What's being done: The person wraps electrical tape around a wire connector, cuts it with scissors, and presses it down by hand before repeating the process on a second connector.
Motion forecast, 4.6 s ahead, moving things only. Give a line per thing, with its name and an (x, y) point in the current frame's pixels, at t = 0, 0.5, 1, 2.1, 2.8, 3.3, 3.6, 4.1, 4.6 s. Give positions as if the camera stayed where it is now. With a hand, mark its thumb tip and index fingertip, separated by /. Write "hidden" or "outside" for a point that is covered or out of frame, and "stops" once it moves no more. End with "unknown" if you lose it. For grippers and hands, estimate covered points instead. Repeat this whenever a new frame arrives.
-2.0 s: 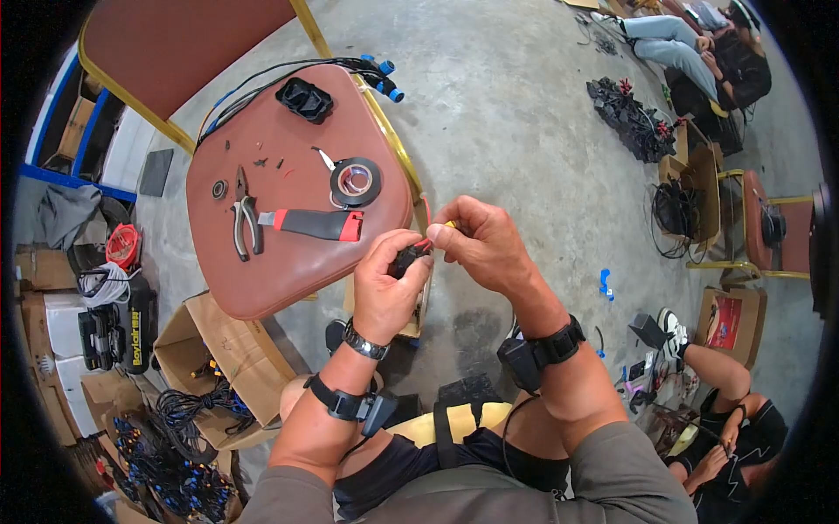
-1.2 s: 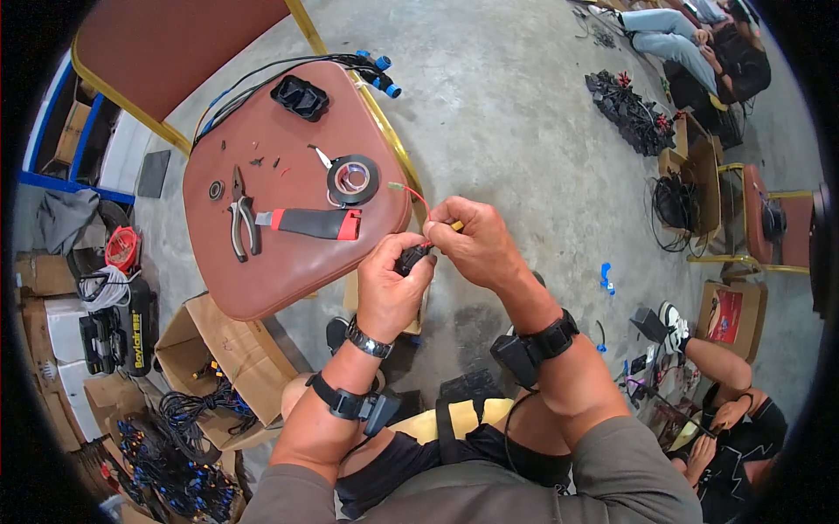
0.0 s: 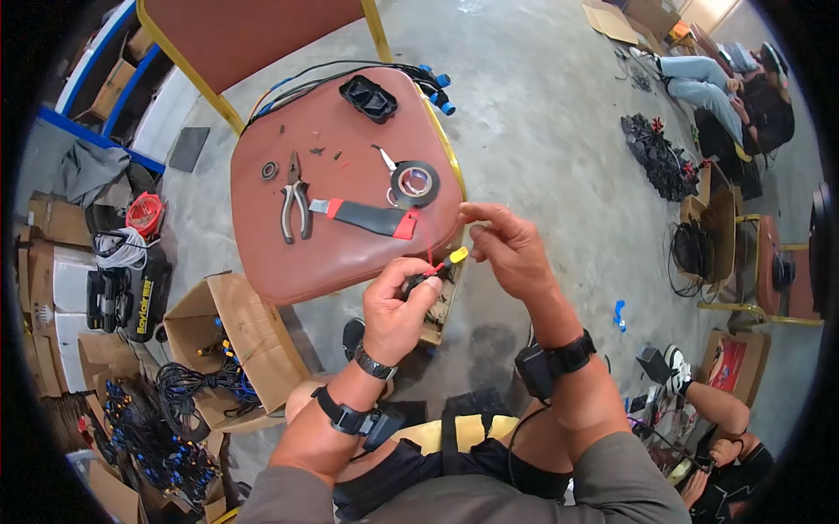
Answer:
black wire connector with red wires and yellow plug: (418, 280) (370, 273) (358, 255) (409, 280) (400, 272) (400, 274) (401, 273) (402, 274) (414, 279)
roll of black electrical tape: (414, 182) (414, 182) (445, 199) (454, 294) (457, 282) (453, 288) (454, 295) (461, 330) (478, 337)
left hand: (432, 284)/(432, 274) (383, 277)/(381, 256) (383, 260)/(369, 237) (428, 280)/(418, 267) (424, 279)/(409, 259) (424, 279)/(412, 259) (422, 278)/(410, 258) (422, 277)/(411, 262) (432, 289)/(423, 272)
right hand: (473, 229)/(462, 211) (435, 206)/(418, 174) (462, 230)/(456, 207) (465, 295)/(467, 290) (467, 277)/(463, 272) (463, 284)/(462, 278) (465, 292)/(461, 288) (464, 322)/(451, 315) (450, 319)/(457, 328)

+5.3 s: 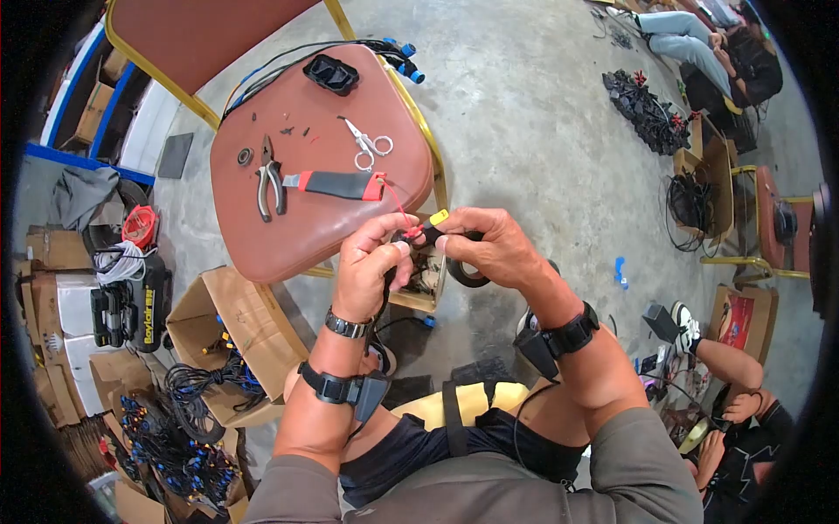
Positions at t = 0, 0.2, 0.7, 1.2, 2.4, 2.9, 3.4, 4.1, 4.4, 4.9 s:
black wire connector with red wires and yellow plug: (405, 237) (418, 247) (423, 256) (425, 257) (420, 246) (416, 240) (419, 244) (419, 259) (424, 262) (405, 241)
roll of black electrical tape: (468, 266) (470, 266) (472, 272) (474, 271) (465, 271) (464, 270) (467, 272) (448, 254) hidden hidden
left hand: (400, 245)/(412, 216) (411, 252)/(422, 216) (419, 266)/(427, 232) (422, 266)/(429, 244) (429, 255)/(426, 230) (425, 254)/(422, 225) (425, 253)/(424, 230) (428, 269)/(428, 248) (431, 272)/(428, 253) (412, 247)/(407, 230)
right hand: (440, 244)/(436, 240) (444, 248)/(434, 237) (448, 260)/(438, 246) (449, 265)/(440, 250) (439, 246)/(436, 253) (438, 239)/(440, 252) (443, 247)/(441, 255) (444, 251)/(429, 232) (461, 214)/(438, 198) (467, 219)/(465, 199)

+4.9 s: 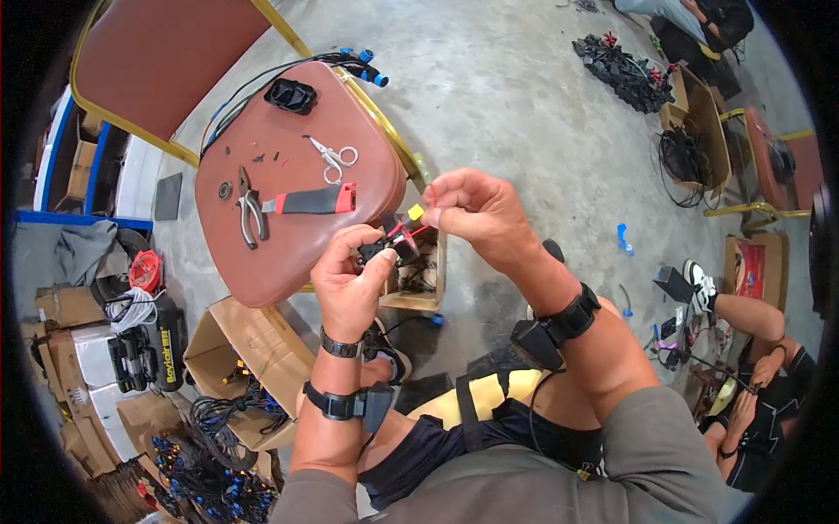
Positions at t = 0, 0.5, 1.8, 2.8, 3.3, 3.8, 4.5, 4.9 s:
black wire connector with red wires and yellow plug: (376, 248) (384, 253) (373, 244) (394, 243) (386, 236) (398, 240) (397, 248) (412, 267)
roll of black electrical tape: hidden hidden (422, 271) (434, 274) (438, 274) (446, 260) (433, 252) (438, 247)
left hand: (386, 251)/(378, 236) (398, 262)/(389, 244) (368, 248)/(368, 229) (392, 254)/(391, 234) (390, 253)/(396, 232) (404, 259)/(409, 238) (402, 251)/(394, 236) (417, 271)/(417, 252)
right hand: (434, 214)/(428, 195) (436, 198)/(440, 194) (407, 263)/(393, 247) (431, 246)/(406, 247) (437, 240)/(407, 245) (452, 211)/(416, 243) (448, 267)/(412, 228) (449, 271)/(430, 233)

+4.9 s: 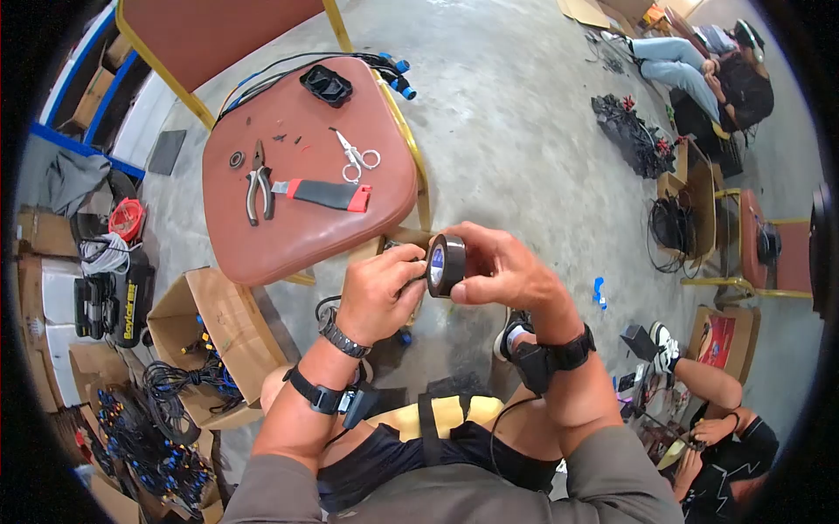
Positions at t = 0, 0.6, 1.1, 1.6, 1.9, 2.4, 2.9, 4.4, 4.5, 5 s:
black wire connector with red wires and yellow plug: (414, 278) (419, 283) (412, 284) (409, 272) (399, 265) (387, 252) (393, 254) (375, 246) (372, 244) (384, 247)
roll of black electrical tape: (446, 265) (446, 243) (436, 244) (438, 243) (433, 242) (411, 268) (416, 276) (419, 286) (418, 290) (424, 294)
left hand: (417, 283)/(422, 265) (427, 299)/(425, 242) (425, 294)/(419, 259) (411, 282)/(419, 260) (397, 275)/(404, 249) (380, 255)/(391, 236) (391, 259)/(399, 241) (382, 255)/(377, 232) (380, 249)/(372, 228) (384, 255)/(388, 231)
right hand: (454, 288)/(439, 250) (456, 242)/(446, 249) (448, 226)/(437, 246) (440, 224)/(426, 231) (436, 227)/(423, 222) (424, 272)/(402, 248) (409, 265)/(411, 255) (406, 271)/(416, 274) (401, 278)/(413, 280) (408, 275)/(415, 288)

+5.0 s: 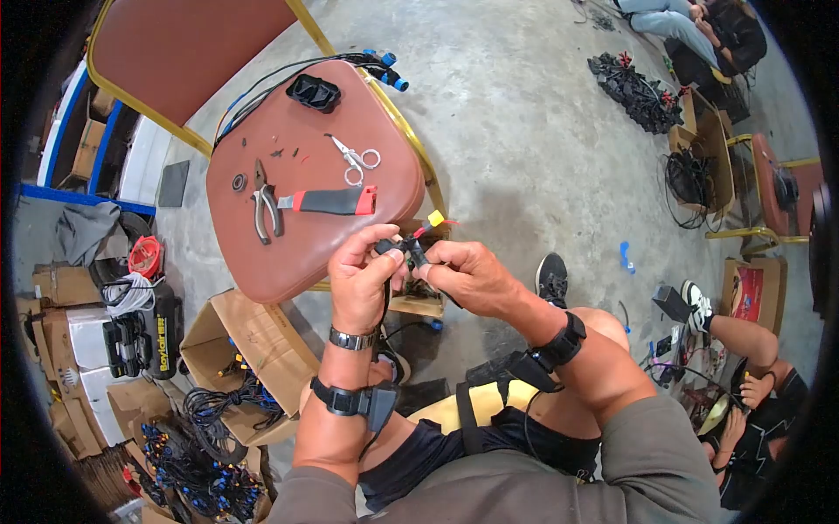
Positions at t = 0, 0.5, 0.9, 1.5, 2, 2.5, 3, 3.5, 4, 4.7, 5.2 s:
black wire connector with red wires and yellow plug: (396, 246) (424, 251) (441, 252) (418, 261) (429, 279) (449, 287) (462, 291) (429, 283) (413, 271) (404, 261) (400, 259)
roll of black electrical tape: (443, 288) (462, 285) (469, 280) (461, 254) (464, 237) (453, 241) (449, 249) (436, 247) (441, 268) (450, 303) hidden
left hand: (397, 255)/(397, 230) (422, 261)/(428, 229) (424, 266)/(441, 235) (422, 269)/(429, 232) (434, 288)/(430, 259) (447, 292)/(453, 281) (458, 299)/(466, 293) (442, 287)/(440, 279) (426, 270)/(423, 263) (417, 265)/(416, 250) (415, 263)/(408, 245)
right hand: (425, 271)/(434, 283) (441, 255)/(436, 268) (453, 242)/(441, 263) (467, 292)/(441, 242) (463, 243)/(456, 245) (450, 215)/(454, 247) (437, 221)/(450, 260) (440, 218)/(452, 266) (462, 265)/(463, 271) (429, 276)/(429, 271) (432, 260)/(438, 258)

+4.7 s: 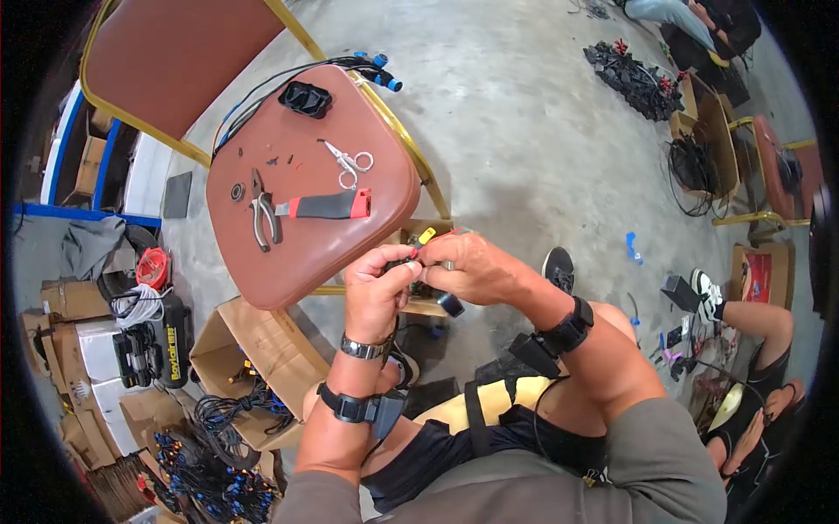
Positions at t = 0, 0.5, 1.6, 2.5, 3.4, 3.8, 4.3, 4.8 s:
black wire connector with red wires and yellow plug: (400, 262) (396, 260) (386, 247) (429, 285) (392, 266) (399, 264) (401, 257) (413, 256)
roll of black electrical tape: (448, 303) hidden (443, 288) (456, 242) hidden hidden (444, 284) (454, 283)
left hand: (413, 265)/(411, 251) (410, 264)/(403, 246) (394, 256)/(386, 228) (439, 292)/(438, 275) (416, 263)/(409, 257) (415, 264)/(410, 254) (404, 267)/(402, 242) (415, 264)/(412, 240)
right hand: (426, 276)/(426, 271) (428, 260)/(434, 257) (424, 271)/(415, 261) (450, 212)/(460, 242) (450, 230)/(456, 242) (432, 263)/(413, 233) (430, 263)/(421, 262) (438, 250)/(432, 264)

